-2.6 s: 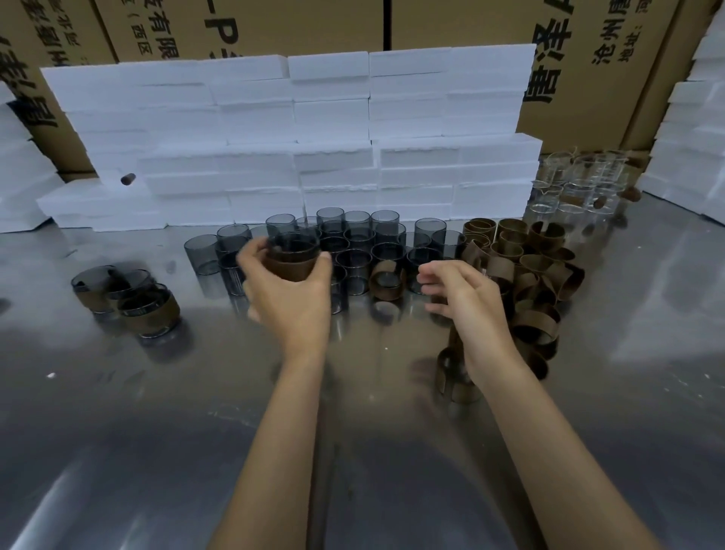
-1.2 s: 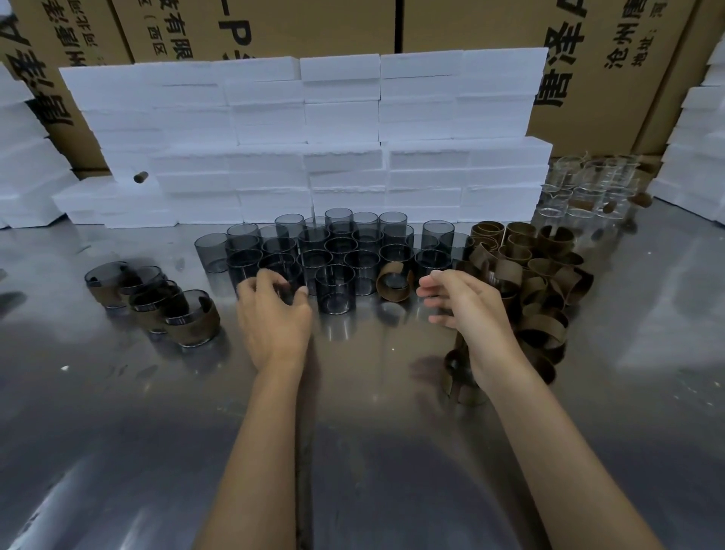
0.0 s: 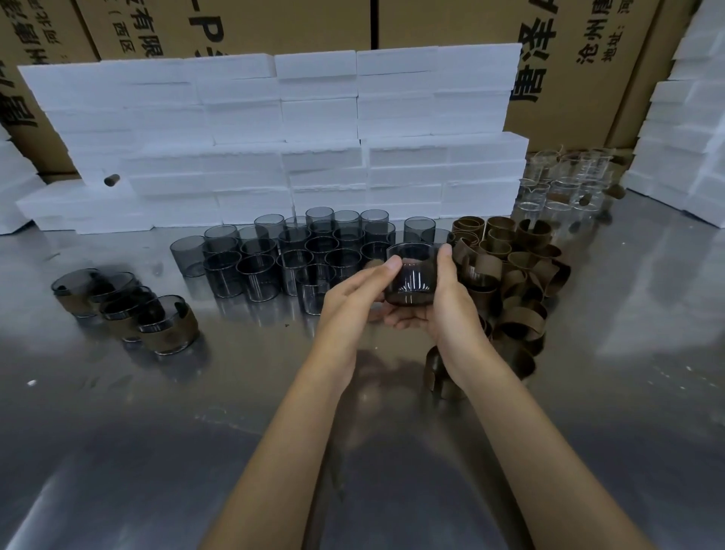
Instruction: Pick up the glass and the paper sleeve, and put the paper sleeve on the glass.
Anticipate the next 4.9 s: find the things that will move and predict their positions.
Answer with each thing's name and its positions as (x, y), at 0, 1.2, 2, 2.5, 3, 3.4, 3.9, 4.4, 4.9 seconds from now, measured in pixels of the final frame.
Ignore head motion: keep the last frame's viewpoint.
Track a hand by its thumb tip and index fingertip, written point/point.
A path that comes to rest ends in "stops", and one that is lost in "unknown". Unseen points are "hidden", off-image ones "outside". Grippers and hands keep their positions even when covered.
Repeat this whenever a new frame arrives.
smoky gray glass: (410, 273) (393, 274) (393, 271) (395, 271) (404, 270) (386, 285) (403, 272) (381, 266) (391, 272)
left hand: (398, 259)/(411, 266) (371, 245)/(388, 265) (385, 248)/(390, 260) (371, 271)/(384, 246) (413, 294)/(397, 248) (400, 265)/(384, 259) (373, 272)/(389, 237) (356, 243)/(361, 224) (391, 257)/(384, 238)
right hand: (444, 243)/(383, 279) (426, 252)/(388, 268) (412, 244)/(377, 268) (422, 252)/(396, 259) (429, 257)/(402, 264) (416, 263)/(389, 265) (426, 261)/(404, 272) (376, 264)/(386, 258) (402, 258)/(399, 244)

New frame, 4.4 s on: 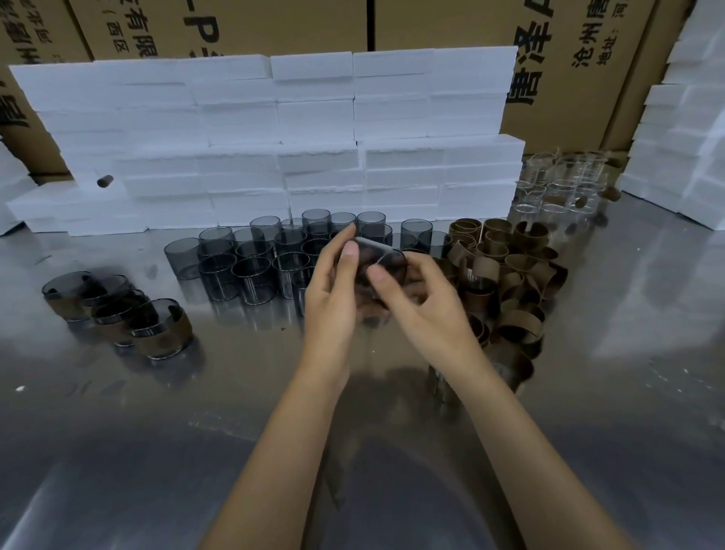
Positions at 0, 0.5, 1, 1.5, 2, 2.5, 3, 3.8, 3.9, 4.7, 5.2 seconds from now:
smoky gray glass: (377, 269) (387, 275) (380, 279) (368, 280) (374, 291) (364, 287) (369, 286) (396, 285) (398, 286) (390, 292) (407, 329)
brown paper sleeve: (480, 270) (480, 270) (480, 270) (404, 288) (388, 403) (377, 427) (408, 264) (408, 283) (407, 284) (389, 289) (408, 320)
left hand: (352, 246)/(358, 226) (387, 260)/(381, 240) (377, 264)/(373, 253) (364, 261)/(369, 263) (370, 272)/(364, 265) (356, 271)/(352, 268) (364, 268)/(366, 267) (399, 270)/(393, 257) (406, 272)/(400, 257) (352, 255)/(382, 281) (396, 270)/(414, 284)
right hand: (373, 267)/(383, 260) (399, 261)/(396, 247) (474, 295)/(474, 301) (436, 263)/(425, 247) (397, 288)/(391, 272) (371, 401)/(360, 391) (412, 269)/(403, 278) (386, 257)/(397, 245) (403, 248)/(394, 247) (413, 252)/(390, 257) (401, 270)/(390, 282)

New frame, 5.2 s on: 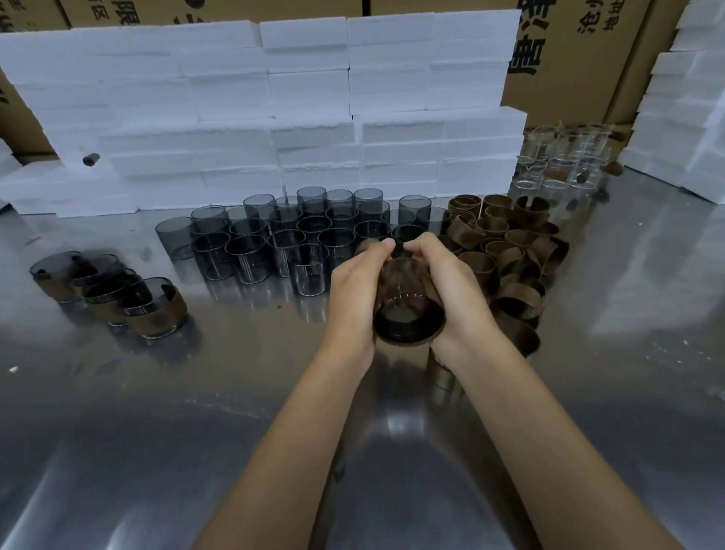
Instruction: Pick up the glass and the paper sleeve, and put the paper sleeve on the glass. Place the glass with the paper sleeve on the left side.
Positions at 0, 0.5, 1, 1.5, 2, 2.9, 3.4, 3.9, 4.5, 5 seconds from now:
smoky glass with brown paper sleeve: (154, 308) (154, 308) (154, 308) (154, 308) (154, 308) (154, 308) (154, 308) (154, 308) (86, 326) (62, 317)
smoky glass with brown paper sleeve: (113, 296) (113, 296) (113, 296) (113, 296) (113, 296) (113, 296) (113, 296) (113, 296) (59, 299) (44, 292)
smoky gray glass: (407, 304) (409, 317) (424, 299) (426, 289) (434, 277) (387, 236) (329, 234) (217, 292) (143, 293) (124, 291)
brown paper sleeve: (407, 296) (409, 304) (427, 291) (426, 284) (437, 278) (386, 239) (329, 247) (222, 308) (146, 304) (127, 300)
left hand: (395, 244)/(413, 258) (391, 244)/(397, 269) (373, 211)/(408, 263) (364, 243)/(390, 271) (387, 237)/(401, 257) (351, 229)/(375, 235) (352, 225)/(317, 216) (243, 277)/(205, 268) (162, 283)/(139, 296) (210, 262)/(199, 241)
right hand: (399, 244)/(389, 256) (397, 258)/(403, 274) (409, 231)/(385, 265) (429, 226)/(397, 258) (445, 219)/(419, 246) (409, 234)/(398, 227) (381, 260)/(394, 219) (393, 257)/(396, 240) (392, 262)/(388, 259) (388, 261)/(382, 261)

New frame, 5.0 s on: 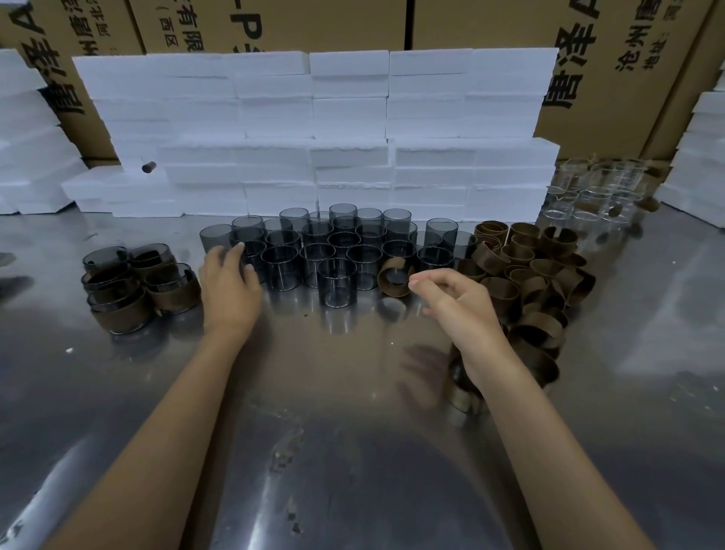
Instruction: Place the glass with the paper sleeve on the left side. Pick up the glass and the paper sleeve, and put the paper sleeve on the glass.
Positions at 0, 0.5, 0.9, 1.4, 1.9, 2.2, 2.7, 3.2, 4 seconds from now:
smoky gray glass: (250, 262) (251, 228) (434, 251) (420, 273) (418, 258) (421, 261) (419, 262) (408, 264) (430, 270)
left hand: (247, 267)/(239, 247) (268, 234)/(254, 228) (419, 246)/(413, 245) (390, 261)/(399, 253) (402, 251)/(397, 245) (400, 257)/(409, 259) (404, 260)/(397, 251) (408, 257)/(414, 262) (404, 268)/(412, 265)
right hand: (414, 279)/(408, 279) (414, 274)/(408, 275) (459, 229)/(418, 242) (450, 246)/(408, 259) (433, 246)/(427, 242) (434, 245)/(406, 257) (449, 260)/(423, 256) (418, 254)/(408, 258) (456, 230)/(410, 249)

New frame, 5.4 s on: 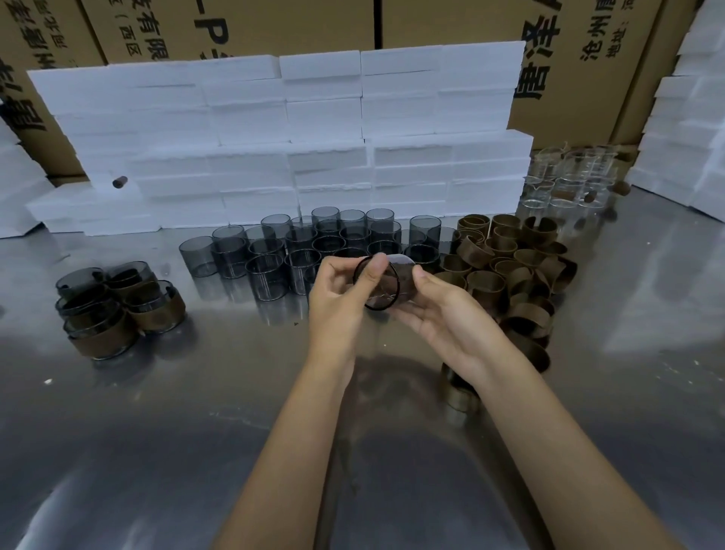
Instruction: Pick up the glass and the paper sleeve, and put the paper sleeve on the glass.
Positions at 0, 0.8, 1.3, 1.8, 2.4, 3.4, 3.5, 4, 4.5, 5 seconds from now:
smoky gray glass: (384, 282) (373, 268) (383, 285) (372, 289) (382, 289) (397, 284) (396, 284) (400, 282) (414, 319) (397, 321)
brown paper sleeve: hidden hidden (443, 297) (388, 270) (388, 274) (397, 282) (396, 281) (399, 285) (414, 323) (397, 329)
left hand: (388, 260)/(369, 265) (361, 256)/(347, 228) (374, 264)/(373, 256) (366, 250)/(387, 264) (390, 269)/(384, 268) (409, 272)/(394, 252) (408, 274)/(392, 253) (414, 272)/(403, 256) (406, 264)/(423, 293) (381, 277)/(394, 290)
right hand: (410, 271)/(387, 265) (428, 253)/(409, 263) (448, 308)/(443, 303) (394, 294)/(399, 291) (401, 276)/(406, 253) (411, 245)/(385, 261) (414, 247)/(384, 267) (426, 249)/(402, 272) (427, 258)/(398, 283) (410, 256)/(387, 292)

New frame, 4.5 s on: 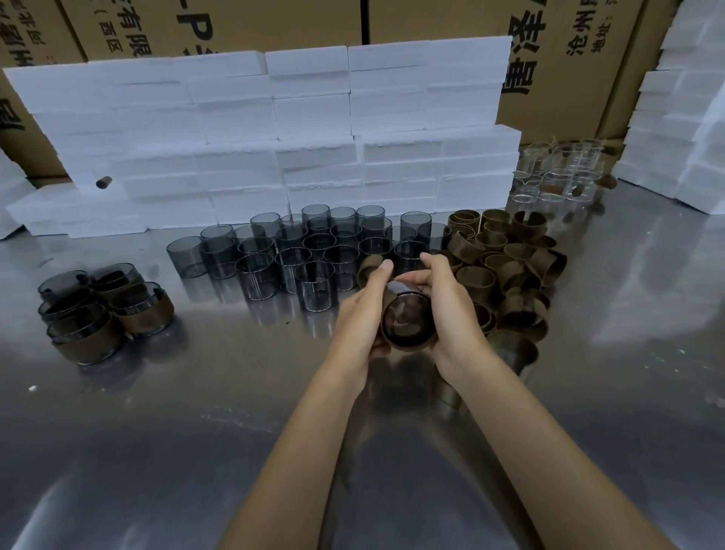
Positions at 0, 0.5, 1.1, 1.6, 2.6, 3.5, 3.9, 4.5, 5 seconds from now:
smoky gray glass: (407, 315) (390, 318) (399, 328) (403, 329) (404, 326) (433, 283) (395, 254) (385, 248) (374, 256)
brown paper sleeve: (407, 320) (390, 326) (399, 323) (403, 317) (404, 317) (434, 283) (395, 251) (385, 247) (375, 255)
left hand: (397, 260)/(415, 290) (373, 275)/(387, 287) (370, 265)/(384, 298) (370, 257)/(387, 309) (362, 243)/(387, 303) (437, 303)/(424, 259) (381, 257)/(371, 236) (359, 253)/(367, 240) (358, 258)/(358, 251)
right hand: (419, 255)/(390, 280) (401, 252)/(379, 290) (395, 261)/(384, 280) (402, 263)/(417, 297) (403, 258)/(407, 293) (451, 241)/(424, 256) (430, 263)/(419, 242) (407, 256)/(388, 247) (398, 266)/(400, 253)

